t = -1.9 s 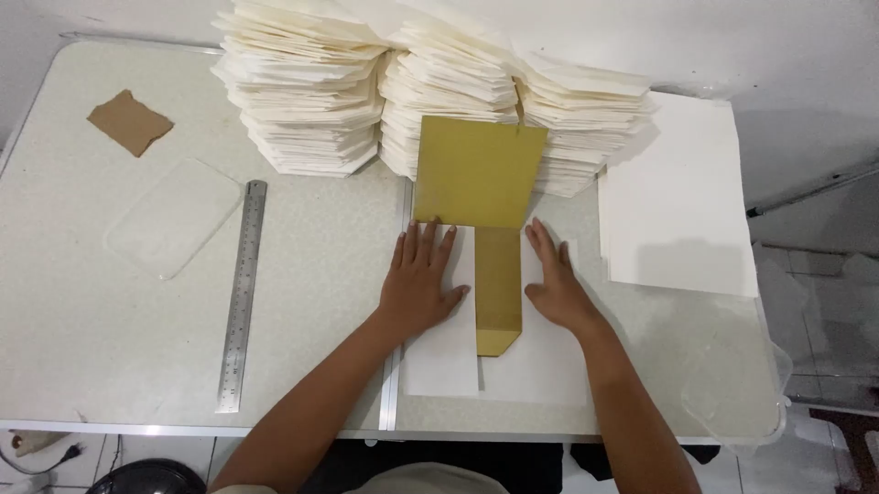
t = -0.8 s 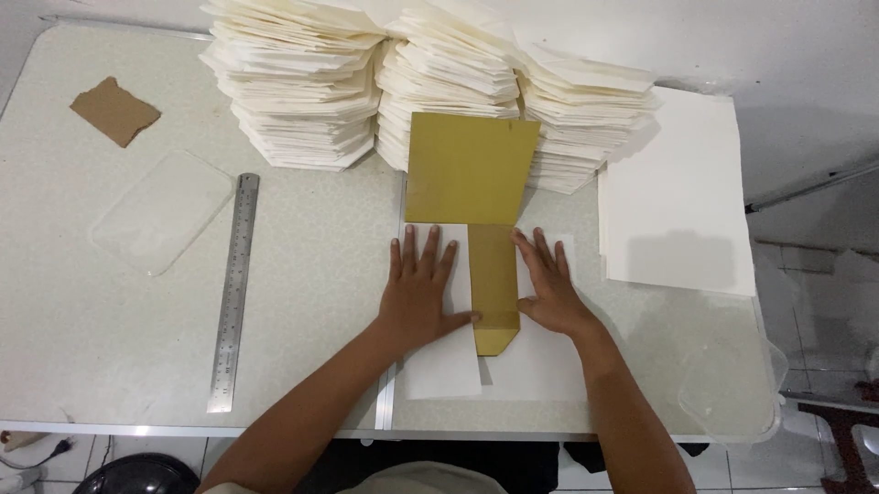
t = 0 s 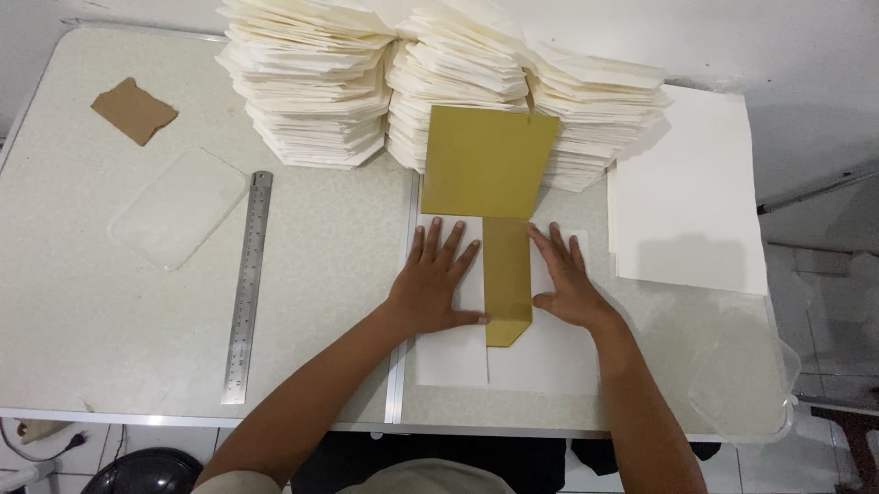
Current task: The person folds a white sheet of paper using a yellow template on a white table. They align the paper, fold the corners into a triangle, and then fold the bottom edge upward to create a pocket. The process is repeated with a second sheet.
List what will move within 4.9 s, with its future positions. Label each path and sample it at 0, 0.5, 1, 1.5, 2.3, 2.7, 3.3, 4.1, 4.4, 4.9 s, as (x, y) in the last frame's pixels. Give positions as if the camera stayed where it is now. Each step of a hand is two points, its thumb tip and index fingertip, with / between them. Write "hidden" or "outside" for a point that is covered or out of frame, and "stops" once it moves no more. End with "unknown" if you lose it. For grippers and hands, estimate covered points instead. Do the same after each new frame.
left hand: (491, 320)/(477, 243) (491, 351)/(495, 272) (479, 373)/(493, 291) (484, 364)/(494, 283) (469, 304)/(479, 263) (470, 301)/(474, 260) (458, 296)/(449, 240) (427, 383)/(445, 365) (459, 292)/(468, 263) (471, 285)/(472, 249)
right hand: (536, 300)/(527, 226) (533, 300)/(525, 228) (531, 300)/(524, 229) (532, 301)/(519, 233) (499, 326)/(488, 285) (476, 327)/(473, 300) (479, 325)/(471, 282) (479, 327)/(471, 285) (480, 324)/(471, 283) (530, 288)/(600, 251)

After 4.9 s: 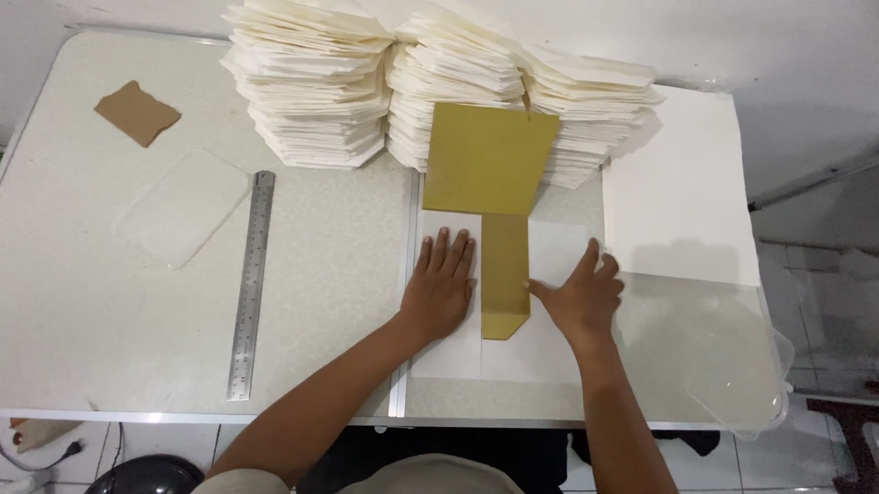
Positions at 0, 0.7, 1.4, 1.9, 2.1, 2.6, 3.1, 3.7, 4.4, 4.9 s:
white paper sheet: (479, 302) (477, 302) (477, 302) (475, 302) (475, 302) (475, 301) (529, 300) (474, 299) (482, 298) (482, 299)
yellow folding template: (492, 193) (492, 193) (492, 193) (492, 193) (492, 193) (492, 193) (492, 193) (492, 193) (492, 193) (480, 161)
right hand: (529, 282)/(597, 244) (536, 291)/(538, 275) (534, 303)/(526, 303) (535, 302)/(525, 304) (534, 301)/(525, 306) (533, 298)/(596, 255) (550, 251)/(555, 273) (475, 260)/(481, 281) (497, 242)/(489, 237) (516, 206)/(527, 197)

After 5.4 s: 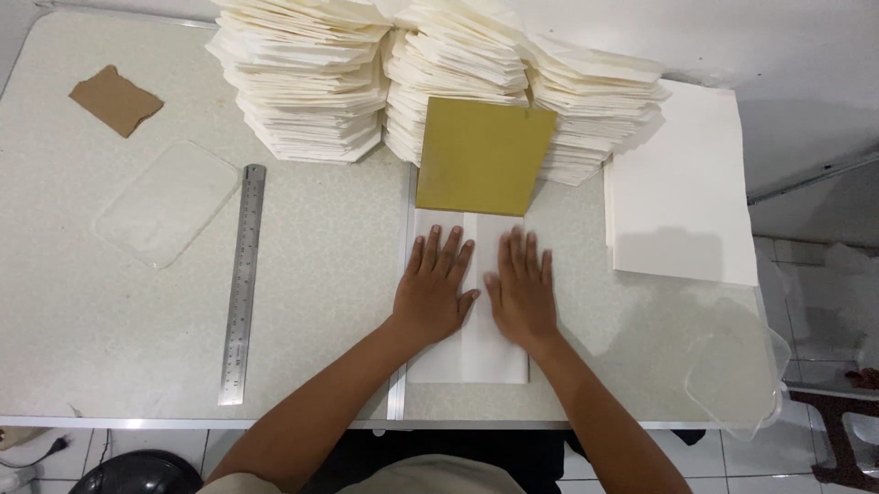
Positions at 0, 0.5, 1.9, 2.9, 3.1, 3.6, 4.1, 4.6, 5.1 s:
white paper sheet: (478, 301) (476, 300) (472, 301) (472, 296) (470, 297) (469, 325) (470, 342) stops
yellow folding template: (483, 159) (483, 159) (483, 159) (488, 165) (477, 223) (470, 247) (480, 248) stops
left hand: (478, 290)/(470, 246) (477, 290)/(469, 242) (475, 302)/(485, 261) (475, 389)/(502, 356) (475, 390)/(501, 355) (476, 420)/(505, 375) (457, 329)/(469, 301) (458, 286)/(476, 258) (457, 285)/(475, 258)
right hand: (489, 272)/(504, 236) (476, 401)/(514, 338) (479, 352)/(474, 311) (535, 187)/(543, 182) (537, 226)/(524, 220) (506, 280)/(505, 269) (491, 279)/(482, 251) (439, 424)/(441, 404) (424, 422)/(455, 377)

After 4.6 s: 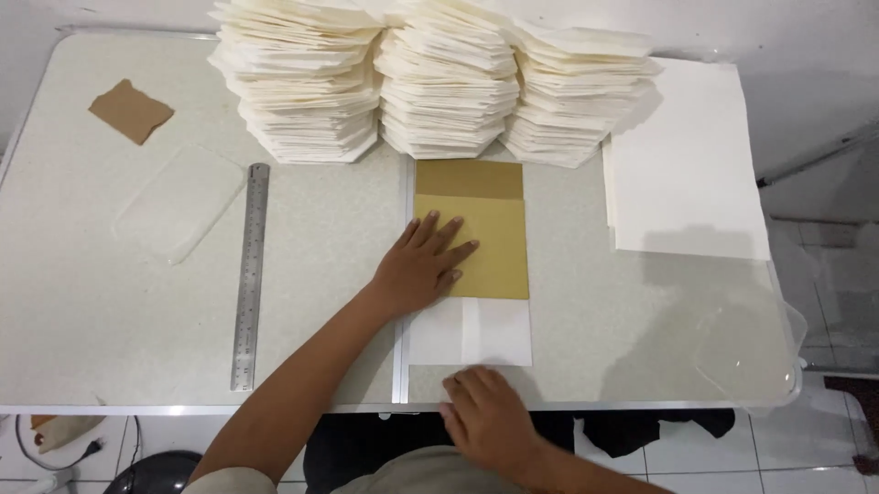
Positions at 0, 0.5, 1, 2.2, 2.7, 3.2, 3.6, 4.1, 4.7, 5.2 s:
white paper sheet: (471, 327) (470, 328) (466, 301) (479, 297) stops
left hand: (458, 271)/(474, 243) (456, 270)/(473, 243) (459, 265)/(472, 244) (475, 234)/(463, 253) (474, 228)/(460, 249) (476, 232)/(468, 251) (479, 231)/(468, 244) (486, 227)/(462, 214) (463, 226)/(461, 232) (467, 232)/(463, 227)
right hand: (442, 405)/(444, 386) (428, 405)/(459, 361) (417, 376)/(466, 309) (426, 391)/(467, 335) (432, 391)/(471, 337) (470, 276)/(512, 224) (488, 259)/(493, 232) (488, 246)/(513, 211) (476, 248)/(488, 217) (479, 239)/(494, 228)

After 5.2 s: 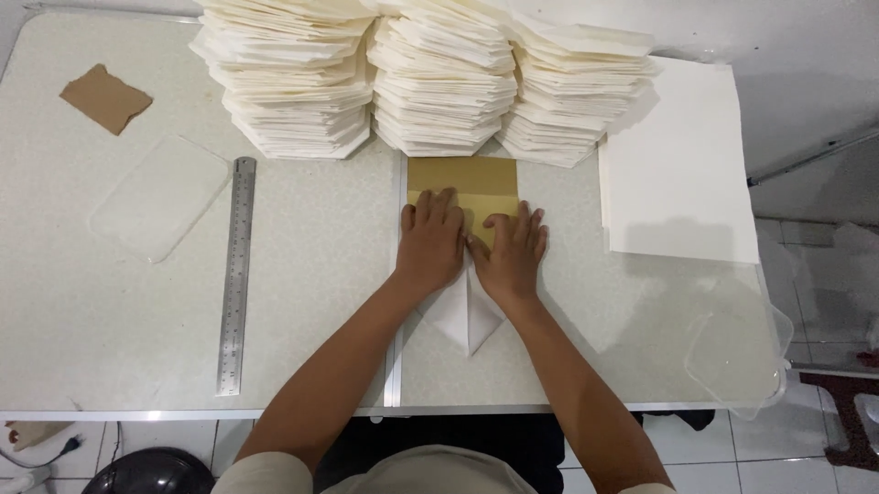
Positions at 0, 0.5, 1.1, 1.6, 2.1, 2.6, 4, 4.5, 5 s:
left hand: (461, 232)/(456, 227) (459, 232)/(455, 226) (474, 229)/(456, 215) (475, 235)/(469, 236) (472, 234)/(471, 224) (470, 232)/(468, 224) (470, 231)/(468, 224) (472, 227)/(458, 219) (454, 219)/(447, 211)
right hand: (473, 239)/(488, 228) (471, 239)/(489, 227) (509, 272)/(524, 264) (479, 275)/(488, 253) (482, 246)/(495, 248) (497, 272)/(513, 265) (458, 355)/(493, 271) (427, 302)/(466, 237) (439, 341)/(453, 277)

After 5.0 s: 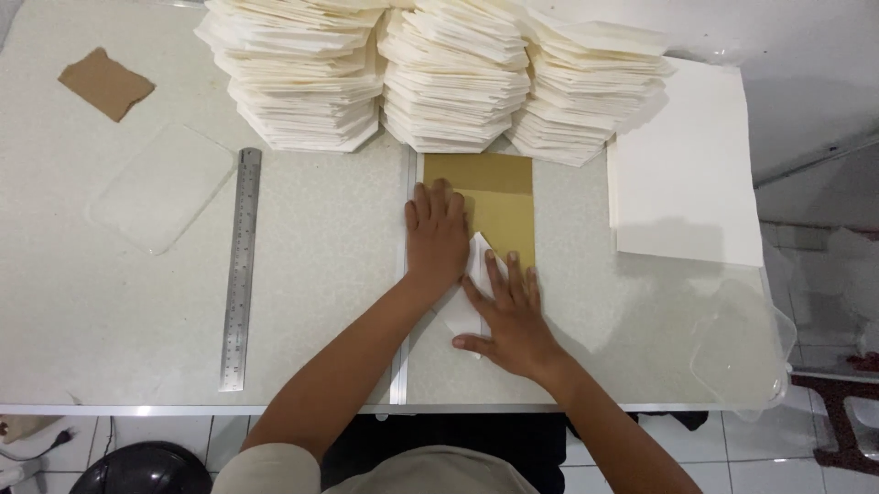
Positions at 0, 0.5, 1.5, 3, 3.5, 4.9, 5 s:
white paper sheet: (472, 298) (476, 293) (479, 297) (478, 308) (475, 309) (470, 316) (470, 317)
left hand: (462, 216)/(455, 207) (457, 265)/(445, 227) (451, 274)/(446, 249) (452, 284)/(453, 282) (456, 280)/(456, 266) (447, 285)/(449, 286) (449, 286)/(449, 287)
right hand: (447, 339)/(462, 275) (452, 308)/(470, 239) (496, 284)/(503, 258) (493, 293)/(493, 288) (469, 305)/(485, 265) (491, 296)/(488, 298) (487, 301)/(485, 301)

